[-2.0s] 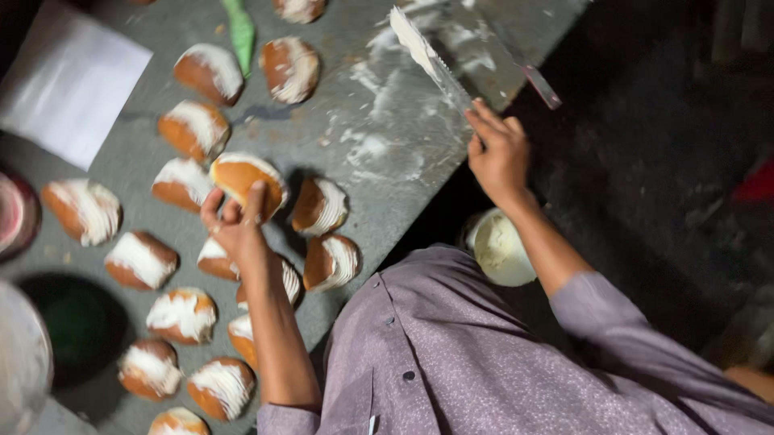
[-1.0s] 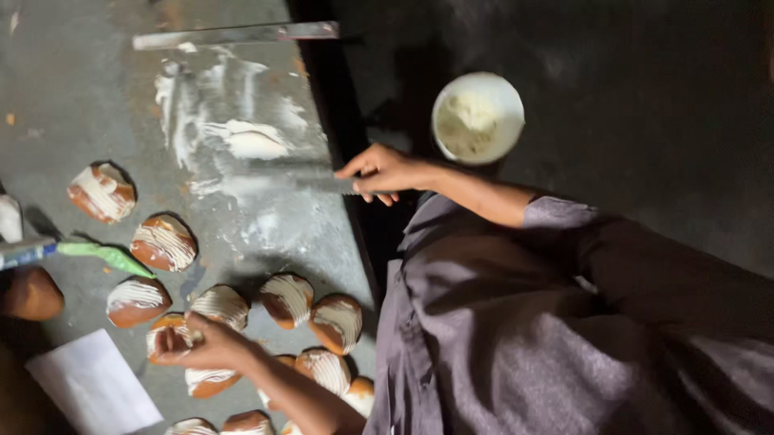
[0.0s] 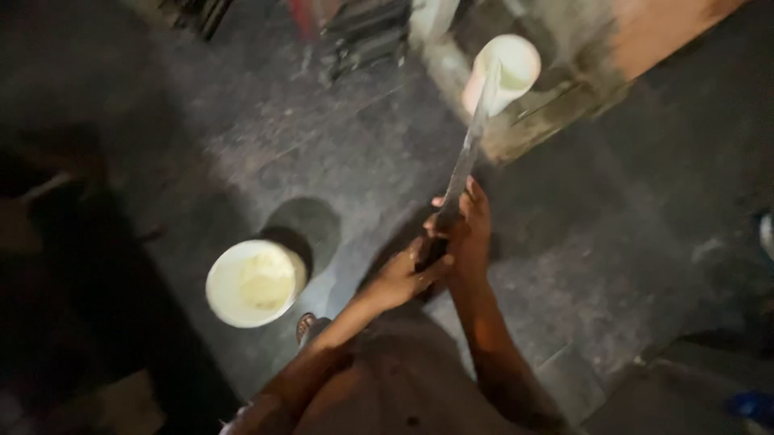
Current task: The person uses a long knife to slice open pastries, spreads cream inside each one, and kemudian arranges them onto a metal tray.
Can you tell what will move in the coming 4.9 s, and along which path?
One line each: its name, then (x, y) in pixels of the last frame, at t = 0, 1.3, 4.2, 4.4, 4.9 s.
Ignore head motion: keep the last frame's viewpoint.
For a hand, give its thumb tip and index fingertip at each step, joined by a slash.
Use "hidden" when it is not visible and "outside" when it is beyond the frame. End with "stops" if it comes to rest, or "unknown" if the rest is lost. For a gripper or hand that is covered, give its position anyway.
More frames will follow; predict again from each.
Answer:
long serrated knife with black handle: (463, 167) outside outside outside outside
left hand: (443, 260)/(437, 256) outside outside outside outside
right hand: (463, 198)/(462, 178) outside outside outside outside

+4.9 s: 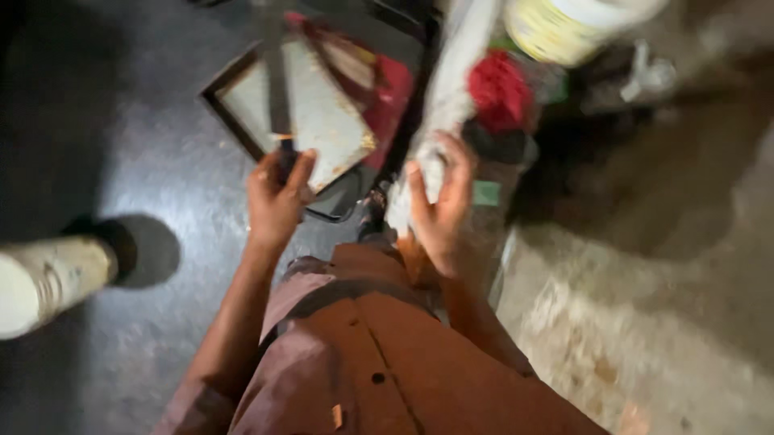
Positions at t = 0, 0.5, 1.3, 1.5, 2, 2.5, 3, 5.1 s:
long serrated knife with black handle: (277, 85) (6, 212) outside outside outside outside (44, 396) (294, 16)
left hand: (309, 157)/(304, 171) (128, 306)/(129, 284) outside outside outside outside outside/(81, 415) (296, 107)/(301, 144)
right hand: (418, 169)/(444, 139) (81, 258)/(67, 200) outside outside outside outside (23, 408)/(46, 393) unknown

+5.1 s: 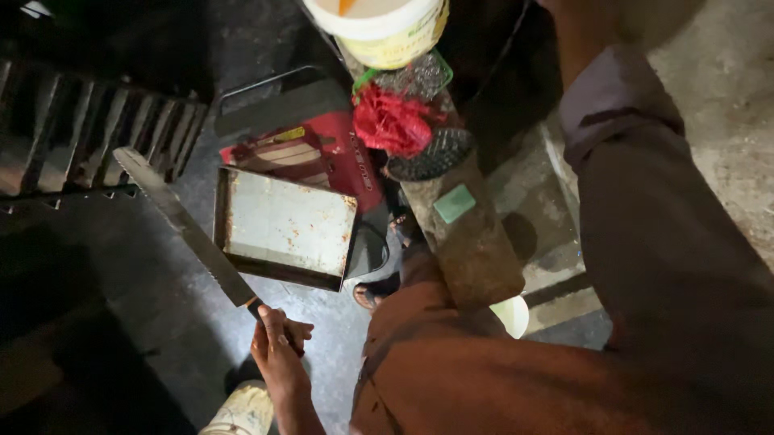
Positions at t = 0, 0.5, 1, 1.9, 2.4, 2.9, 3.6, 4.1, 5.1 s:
long serrated knife with black handle: (206, 251) (237, 197) (205, 244) outside outside outside outside outside outside
left hand: (262, 309)/(289, 327) (284, 263)/(305, 289) (273, 312)/(294, 331) outside outside outside outside outside outside

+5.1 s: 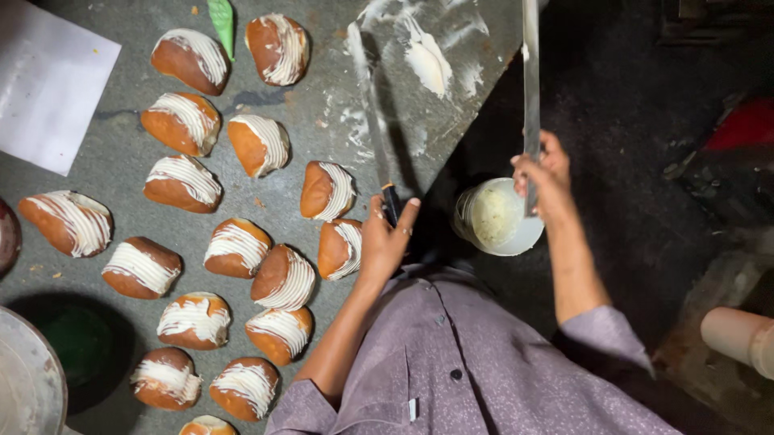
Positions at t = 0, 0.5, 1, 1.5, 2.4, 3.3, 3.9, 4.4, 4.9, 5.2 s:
long serrated knife with black handle: (376, 135) (395, 96) (445, 63) (493, 104) (410, 116) (318, 198) (490, 92) (439, 159) (421, 189) (451, 148)
metal palette knife with reddish handle: (531, 103) (478, 95) (484, 45) stops
golden bun with cream stripes: (277, 48) (277, 48) (277, 48) (271, 61) (305, 64) (318, 104) (313, 106) (318, 112) (307, 117) (291, 117)
left hand: (415, 204)/(394, 210) (427, 190)/(411, 187) (428, 120)/(415, 125) (254, 39)/(253, 65) (318, 93)/(268, 63) (351, 133)/(282, 104) (294, 126)/(292, 94) (307, 126)/(291, 96) (301, 136)/(277, 101) (332, 142)/(259, 120)
right hand: (519, 161)/(526, 135) (479, 141)/(484, 122) (457, 58)/(443, 53) (496, 108)/(482, 91) (425, 151)/(415, 111) (382, 232)/(363, 198) (491, 141)/(494, 104) (457, 187)/(449, 160) (464, 218)/(454, 193) (472, 189)/(460, 152)

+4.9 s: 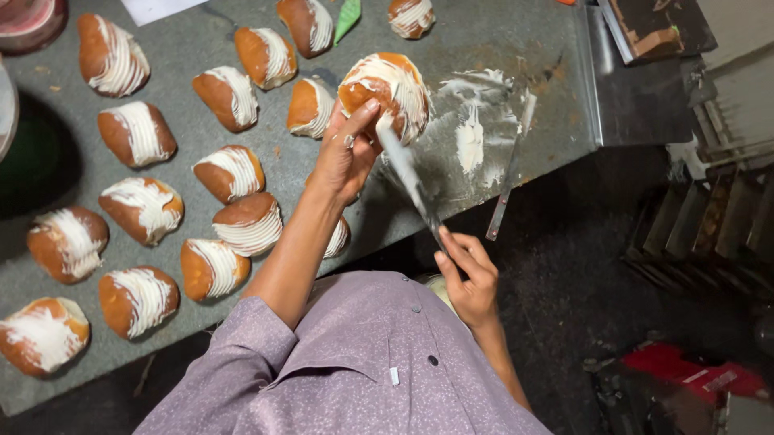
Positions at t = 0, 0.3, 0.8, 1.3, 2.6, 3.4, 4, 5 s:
long serrated knife with black handle: (423, 208) (463, 193) (422, 174) (492, 171) (448, 341) (414, 319) (492, 337) (485, 345)
golden bun with cream stripes: (385, 97) (380, 84) (393, 105) (405, 105) (355, 79) stops
left hand: (373, 104)/(369, 74) (395, 120)/(353, 73) (411, 138)/(368, 96) (392, 110)/(390, 91) (471, 253)/(480, 244) (453, 253)/(465, 246) (432, 255)/(443, 247) (423, 257)/(429, 232)
right hand: (441, 251)/(446, 225) (461, 232)/(466, 202) (427, 230)/(432, 197) (481, 216)/(493, 192) (443, 368)/(446, 360) (413, 323)/(407, 325) (483, 339)/(492, 333) (462, 395)/(479, 372)

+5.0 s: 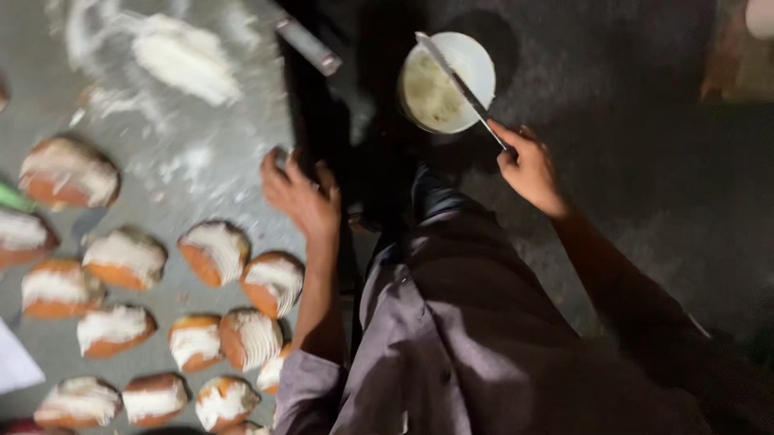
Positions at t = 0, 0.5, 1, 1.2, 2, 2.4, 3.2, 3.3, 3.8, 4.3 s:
long serrated knife with black handle: (469, 97) (462, 50) (445, 114) (448, 121) (228, 82) (295, 148) (237, 120) (254, 130) (289, 178) (227, 190)
left hand: (323, 164)/(292, 151) (331, 167)/(291, 159) (333, 153)/(293, 147) (336, 163)/(296, 162) (311, 227)/(298, 223) (229, 278)/(223, 271) (88, 235)/(87, 238) (87, 232)/(85, 235) (79, 307)/(76, 309) (104, 332)/(99, 321)
right hand: (504, 152)/(492, 121) (485, 55)/(486, 53) (451, 111)/(450, 111) (455, 139)/(451, 135) (347, 128)/(310, 100) (376, 163)/(338, 142) (333, 130)/(290, 121) (337, 139)/(297, 130) (368, 175)/(331, 168) (341, 168)/(279, 169)

